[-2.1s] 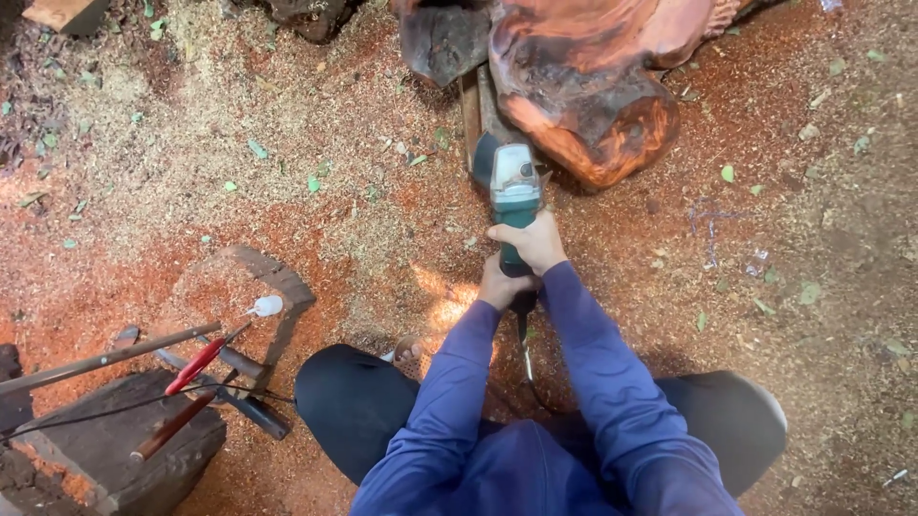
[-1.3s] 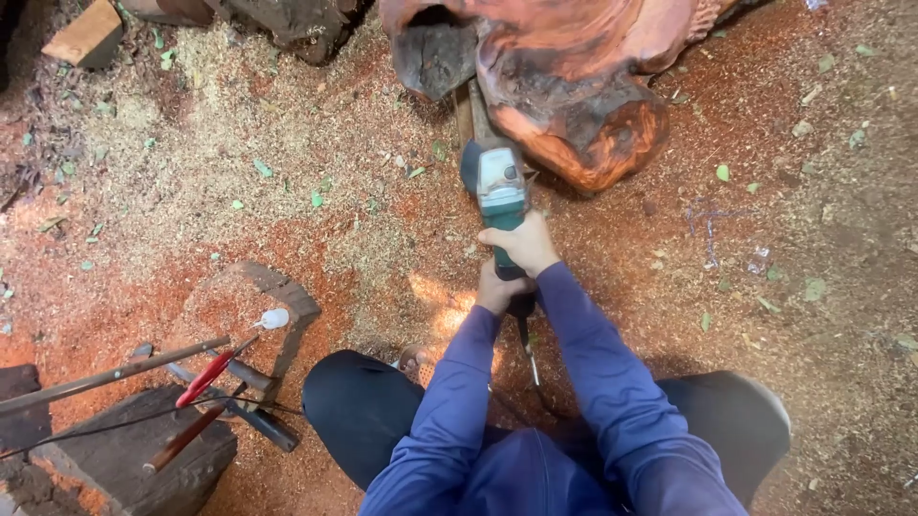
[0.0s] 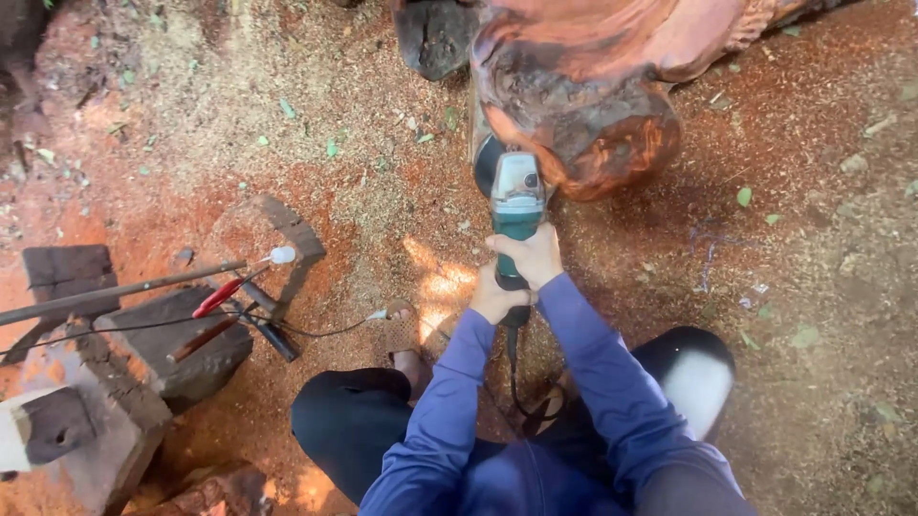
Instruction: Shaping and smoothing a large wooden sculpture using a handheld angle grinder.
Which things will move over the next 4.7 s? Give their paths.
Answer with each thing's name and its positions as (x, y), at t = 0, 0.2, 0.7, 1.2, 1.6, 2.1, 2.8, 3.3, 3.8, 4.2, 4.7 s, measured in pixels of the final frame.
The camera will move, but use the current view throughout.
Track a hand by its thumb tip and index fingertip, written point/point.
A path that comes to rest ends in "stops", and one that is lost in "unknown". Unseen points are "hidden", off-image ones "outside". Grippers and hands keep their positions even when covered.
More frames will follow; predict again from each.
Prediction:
teal and silver angle grinder: (516, 218) (515, 220) (525, 218) (522, 220) (515, 216) (554, 216) (557, 211) stops
left hand: (536, 299)/(524, 276) (545, 300)/(530, 279) (541, 303)/(529, 280) (538, 305)/(530, 283) (554, 298)/(540, 274) (611, 286)/(591, 271) (617, 284)/(594, 265) (615, 282)/(595, 265) stops
right hand: (485, 243)/(502, 227) (487, 245)/(502, 229) (483, 241)/(506, 230) (476, 242)/(503, 228) (484, 243)/(507, 223) (537, 248)/(554, 227) (535, 249)/(550, 225) (535, 248)/(549, 223) stops

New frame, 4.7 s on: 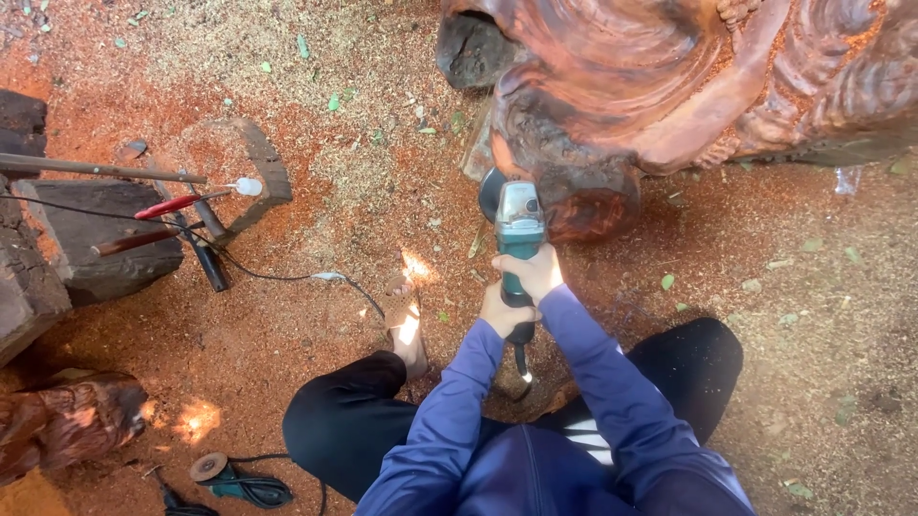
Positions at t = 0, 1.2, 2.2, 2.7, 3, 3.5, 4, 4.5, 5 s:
teal and silver angle grinder: (521, 239) (521, 237) (527, 236) (529, 235) (532, 235) (539, 230) (506, 245) (502, 228) (502, 226)

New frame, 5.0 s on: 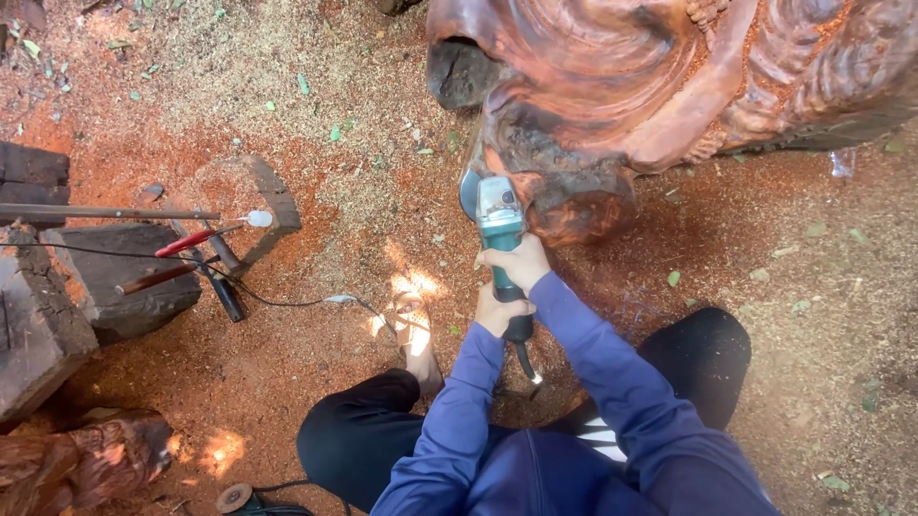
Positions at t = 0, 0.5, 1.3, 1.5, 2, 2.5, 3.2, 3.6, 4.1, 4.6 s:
teal and silver angle grinder: (501, 234) (503, 232) (587, 240) (650, 260) (533, 277) (518, 261) (516, 259) (516, 258) (518, 255) (522, 253)
left hand: (537, 307)/(525, 291) (536, 305)/(525, 289) (564, 323)/(557, 291) (624, 341)/(615, 297) (560, 348)/(539, 325) (545, 330)/(527, 308) (543, 331)/(527, 312) (542, 329)/(527, 311) (544, 328)/(529, 311) (550, 328)/(532, 311)
right hand: (479, 258)/(491, 247) (481, 256)/(492, 249) (535, 255)/(553, 243) (588, 284)/(625, 243) (501, 306)/(523, 269) (488, 289)/(504, 274) (486, 285)/(504, 269) (492, 284)/(506, 264) stops

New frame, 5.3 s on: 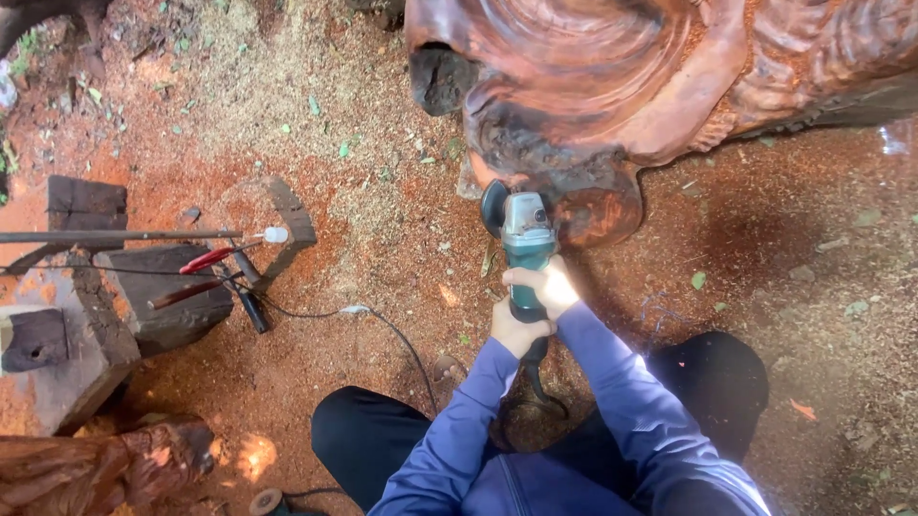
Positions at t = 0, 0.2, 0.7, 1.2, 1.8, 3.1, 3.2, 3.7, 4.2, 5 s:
teal and silver angle grinder: (528, 252) (519, 257) (528, 255) (536, 250) (548, 295) (559, 277) (546, 284) (531, 311) (564, 304) (556, 300)
left hand: (560, 329)/(543, 306) (559, 334)/(540, 312) (564, 334)/(545, 311) (570, 329)/(552, 306) (587, 367)/(567, 346) (592, 346)/(565, 321) (588, 350)/(562, 325) (579, 379)/(559, 354) (633, 355)/(596, 330) (618, 355)/(595, 337)
right hand: (506, 275)/(514, 269) (490, 286)/(501, 273) (495, 284)/(510, 267) (509, 277)/(521, 264) (508, 321)/(520, 274) (519, 311)/(533, 283) (516, 320)/(531, 288) (505, 342)/(527, 314) (547, 337)/(569, 316) (538, 335)/(559, 317)

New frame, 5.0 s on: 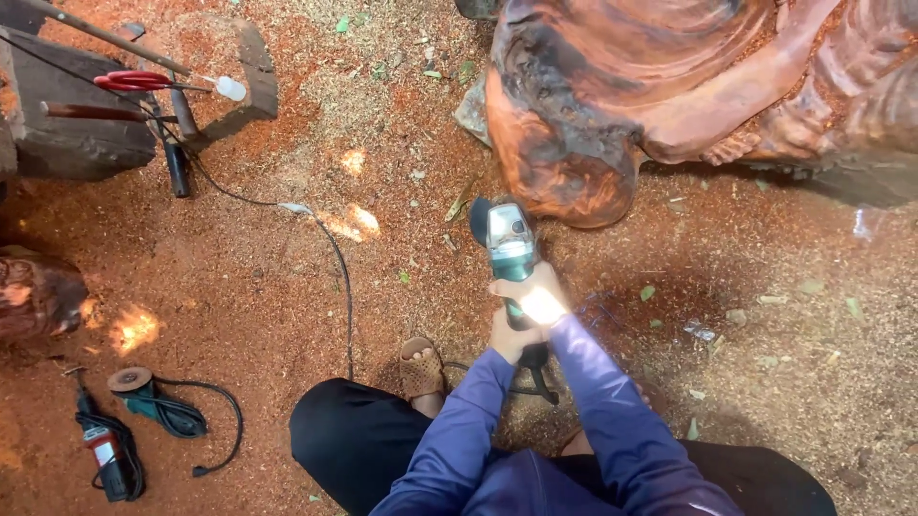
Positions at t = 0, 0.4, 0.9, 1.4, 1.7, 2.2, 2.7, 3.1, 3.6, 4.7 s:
teal and silver angle grinder: (512, 261) (514, 259) (520, 254) (514, 250) (514, 250) (516, 248) (517, 246) stops
right hand: (483, 288)/(509, 279) (486, 290)/(502, 280) (491, 284)/(507, 278) (490, 281)/(503, 272) (488, 282)/(502, 271) (489, 278)/(505, 270) (490, 275)/(503, 267) (494, 272)/(504, 264) (492, 273)/(505, 269) (497, 268)/(507, 260)

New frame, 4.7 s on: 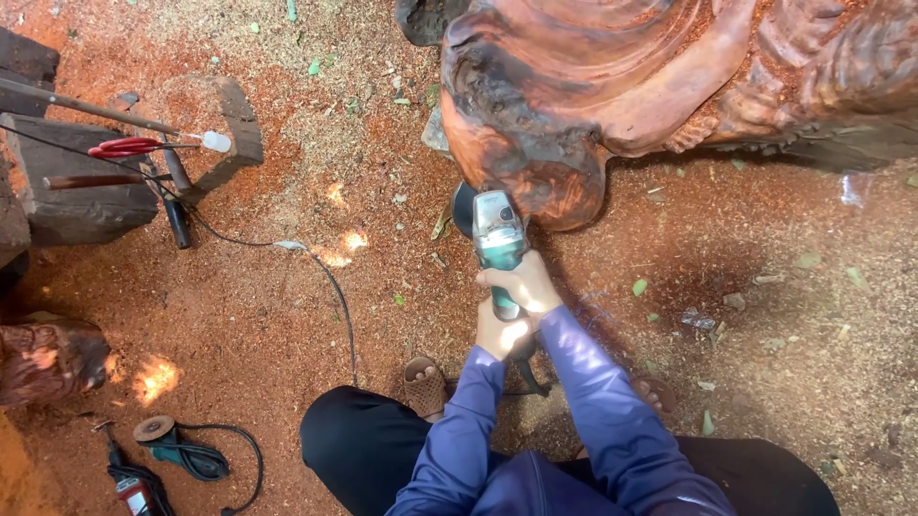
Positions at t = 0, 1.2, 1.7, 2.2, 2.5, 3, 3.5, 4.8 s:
teal and silver angle grinder: (499, 249) (500, 241) (505, 236) (514, 236) (520, 237) (507, 241) (509, 248) (519, 254)
right hand: (476, 281)/(487, 272) (478, 270)/(492, 266) (482, 261)/(495, 258) (492, 266)/(505, 262) (495, 266)/(506, 262) (487, 271)/(499, 263) (490, 281)/(503, 271) (482, 284)/(498, 279)

